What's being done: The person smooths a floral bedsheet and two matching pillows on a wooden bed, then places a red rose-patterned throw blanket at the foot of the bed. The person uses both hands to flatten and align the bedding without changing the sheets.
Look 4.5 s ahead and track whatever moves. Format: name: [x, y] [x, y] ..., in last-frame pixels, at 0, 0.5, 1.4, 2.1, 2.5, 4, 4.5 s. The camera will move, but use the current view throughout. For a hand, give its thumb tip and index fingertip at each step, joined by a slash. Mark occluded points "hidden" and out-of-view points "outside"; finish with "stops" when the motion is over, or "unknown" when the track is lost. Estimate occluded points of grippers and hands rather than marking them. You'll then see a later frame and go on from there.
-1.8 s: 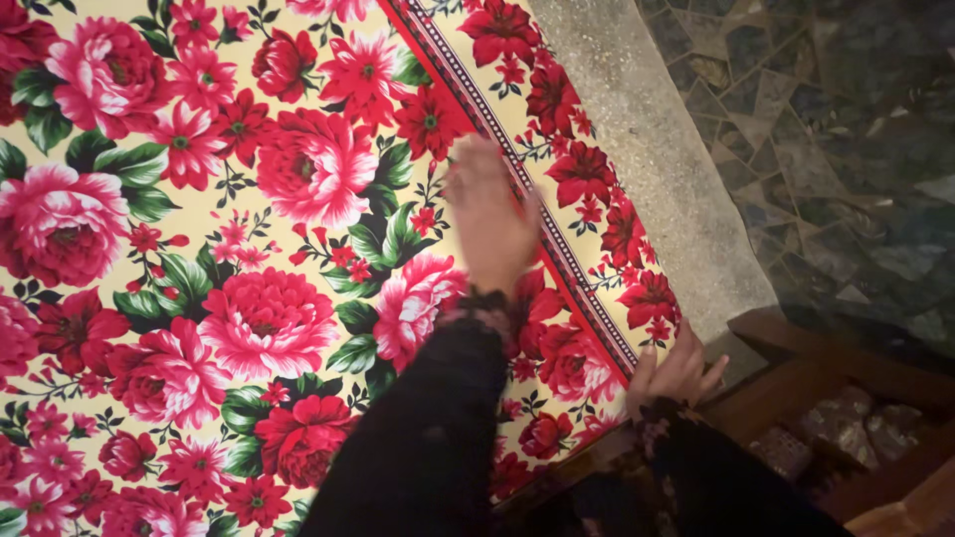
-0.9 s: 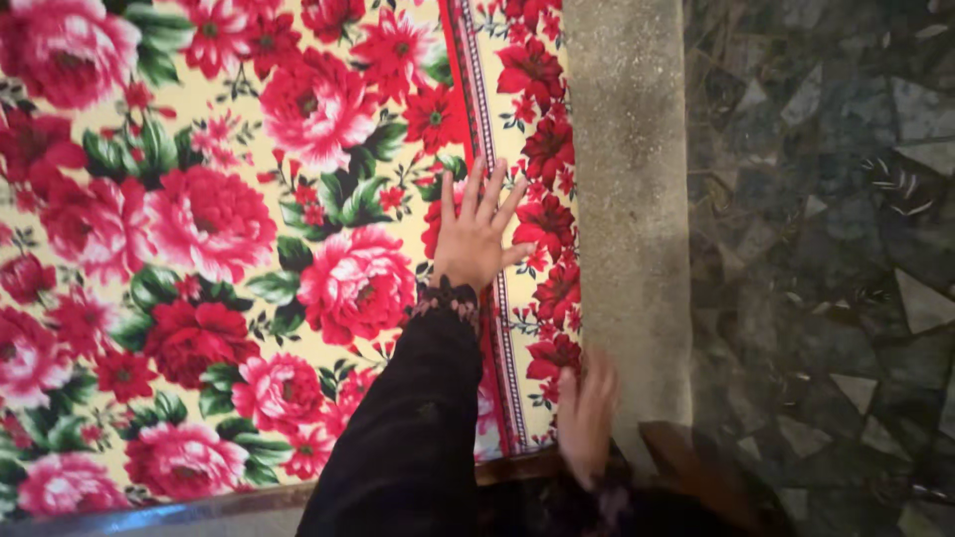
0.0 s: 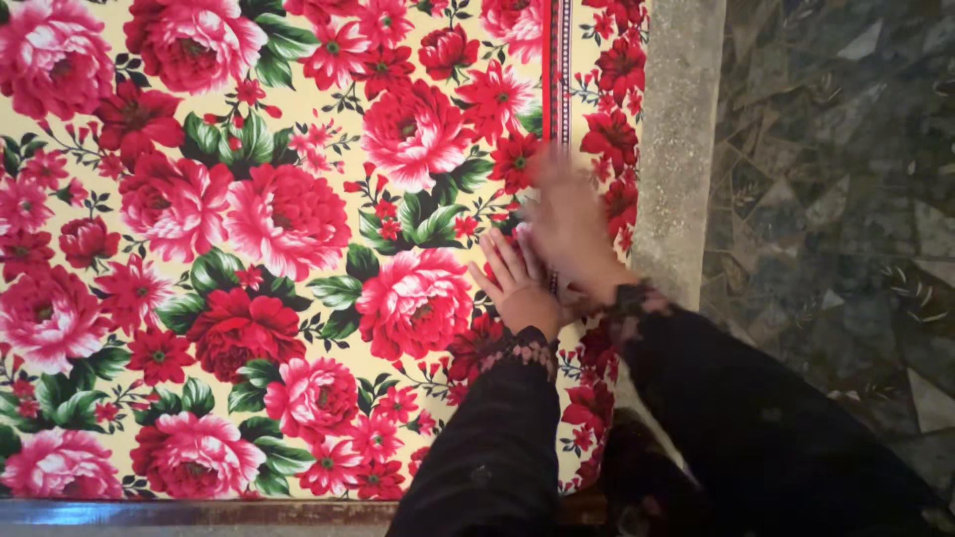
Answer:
left hand: [574, 297]/[518, 233] [566, 326]/[493, 250] [544, 336]/[484, 264] [522, 309]/[468, 275] [265, 167]/[216, 195] [319, 18]/[264, 10] [274, 52]/[261, 53]
right hand: [539, 218]/[552, 174] [559, 142]/[591, 94] [460, 214]/[438, 169] [559, 51]/outside [554, 97]/[563, 9] [535, 106]/[563, 17] [533, 109]/[566, 18]

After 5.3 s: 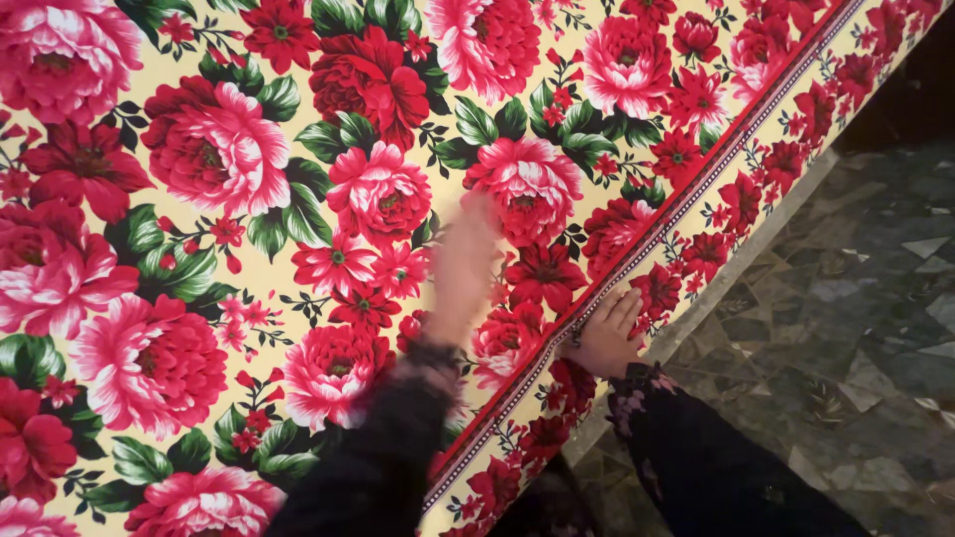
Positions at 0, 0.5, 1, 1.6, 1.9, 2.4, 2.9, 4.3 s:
left hand: [494, 241]/[490, 226] [573, 268]/[561, 231] [483, 204]/[432, 175] [473, 206]/[410, 172] [480, 213]/[410, 178] [467, 216]/[395, 182] [461, 226]/[391, 195] [286, 151]/[214, 141]
right hand: [554, 347]/[621, 291] [551, 339]/[619, 292] [548, 328]/[611, 285] [583, 221]/[621, 182] [662, 221]/[703, 208] [663, 182]/[702, 146] [482, 221]/[483, 169] [590, 156]/[599, 157]

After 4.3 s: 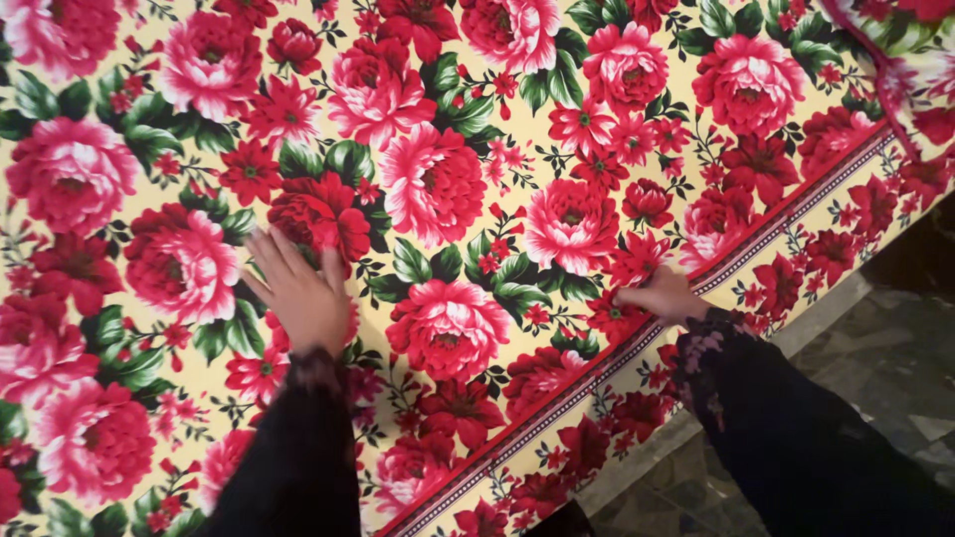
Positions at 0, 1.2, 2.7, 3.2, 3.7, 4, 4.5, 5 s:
left hand: [332, 250]/[275, 230] [606, 205]/[597, 159] [497, 71]/[448, 30] [599, 213]/[582, 193] [544, 210]/[494, 171] [534, 208]/[486, 170] [539, 204]/[483, 162] [539, 211]/[483, 172]
right hand: [617, 296]/[628, 293] [602, 310]/[616, 285] [582, 338]/[607, 314] [585, 334]/[602, 306] [589, 329]/[621, 313] [560, 234]/[568, 216] [795, 275]/[850, 267] [613, 310]/[622, 271]

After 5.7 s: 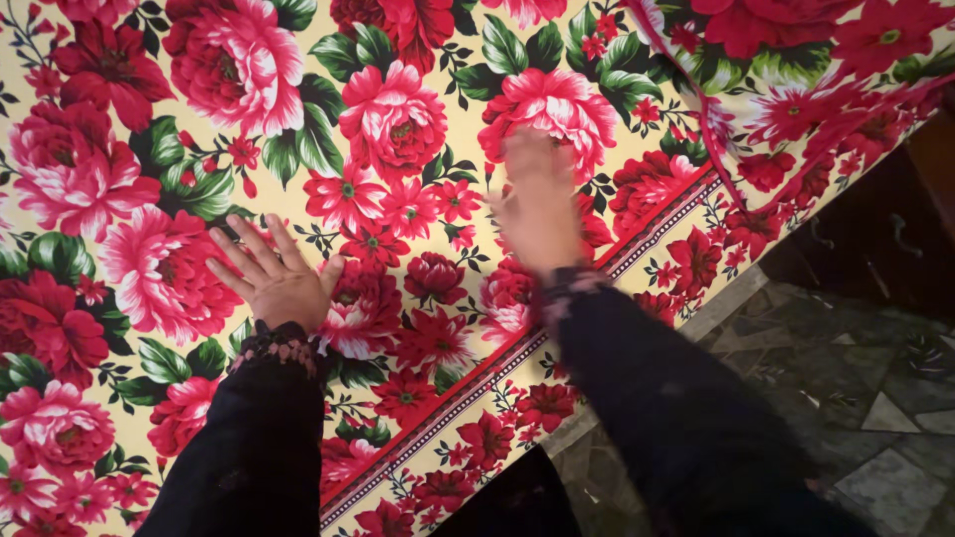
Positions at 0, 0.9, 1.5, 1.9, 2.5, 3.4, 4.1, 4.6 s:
left hand: [341, 258]/[262, 215] [337, 272]/[261, 240] [307, 10]/outside [434, 27]/outside [552, 85]/[546, 34] [602, 78]/[602, 49] outside outside
right hand: [498, 197]/[524, 141] [573, 180]/[609, 95] [570, 184]/[626, 96] [571, 179]/[623, 92] [573, 187]/[614, 96] [573, 191]/[614, 103] [580, 200]/[626, 110] [579, 201]/[627, 109]

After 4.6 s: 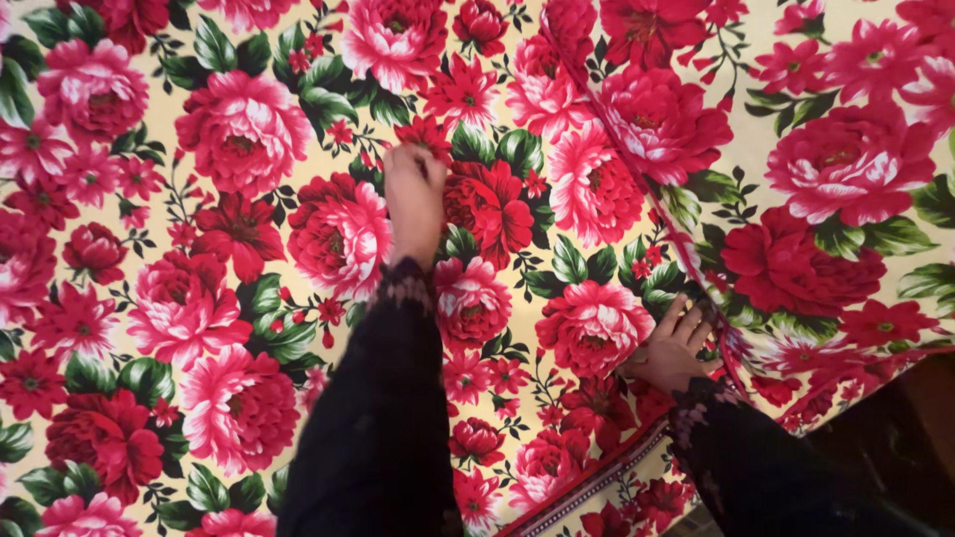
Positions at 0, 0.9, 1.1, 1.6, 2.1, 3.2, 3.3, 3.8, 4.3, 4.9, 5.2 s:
left hand: [434, 162]/[426, 159] [469, 157]/[452, 145] [519, 217]/[505, 201] [666, 466]/[675, 441] [688, 226]/[686, 224] [691, 240]/[677, 238] [685, 242]/[673, 240] [728, 428]/[703, 352] [787, 451]/[748, 420] [839, 438]/[890, 420] [780, 481]/[853, 446]
right hand: [614, 370]/[685, 298] [605, 350]/[682, 287] [610, 341]/[690, 275] [665, 320]/[691, 276] [722, 368]/[727, 336] [781, 370]/[829, 350] [761, 361]/[814, 340] [797, 339]/[844, 317] [799, 395]/[833, 360] outside outside

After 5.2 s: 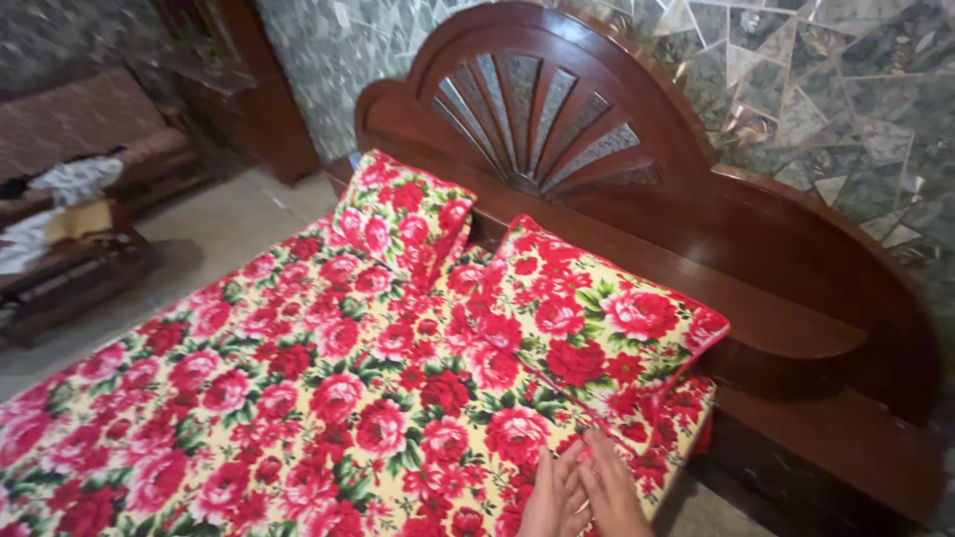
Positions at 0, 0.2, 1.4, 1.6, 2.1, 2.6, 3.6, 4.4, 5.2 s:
red floral pillow: [589, 318] [589, 318] [589, 318] [589, 318] [597, 316] [559, 369] [558, 381] [546, 380] [543, 380]
left hand: [546, 451]/[584, 446] [526, 465]/[543, 454] [681, 374]/[693, 374] [679, 331]/[701, 336] [624, 307]/[643, 310] [595, 386]/[593, 387] [596, 414]/[581, 430] [586, 401]/[586, 408] [580, 408]/[583, 419]
right hand: [585, 465]/[589, 432] [597, 463]/[600, 431] [803, 347]/[795, 332] [753, 329]/[741, 306] [696, 317]/[693, 290] [647, 347]/[629, 326] [633, 370]/[615, 376] [543, 312]/[526, 310] [518, 310]/[500, 294]

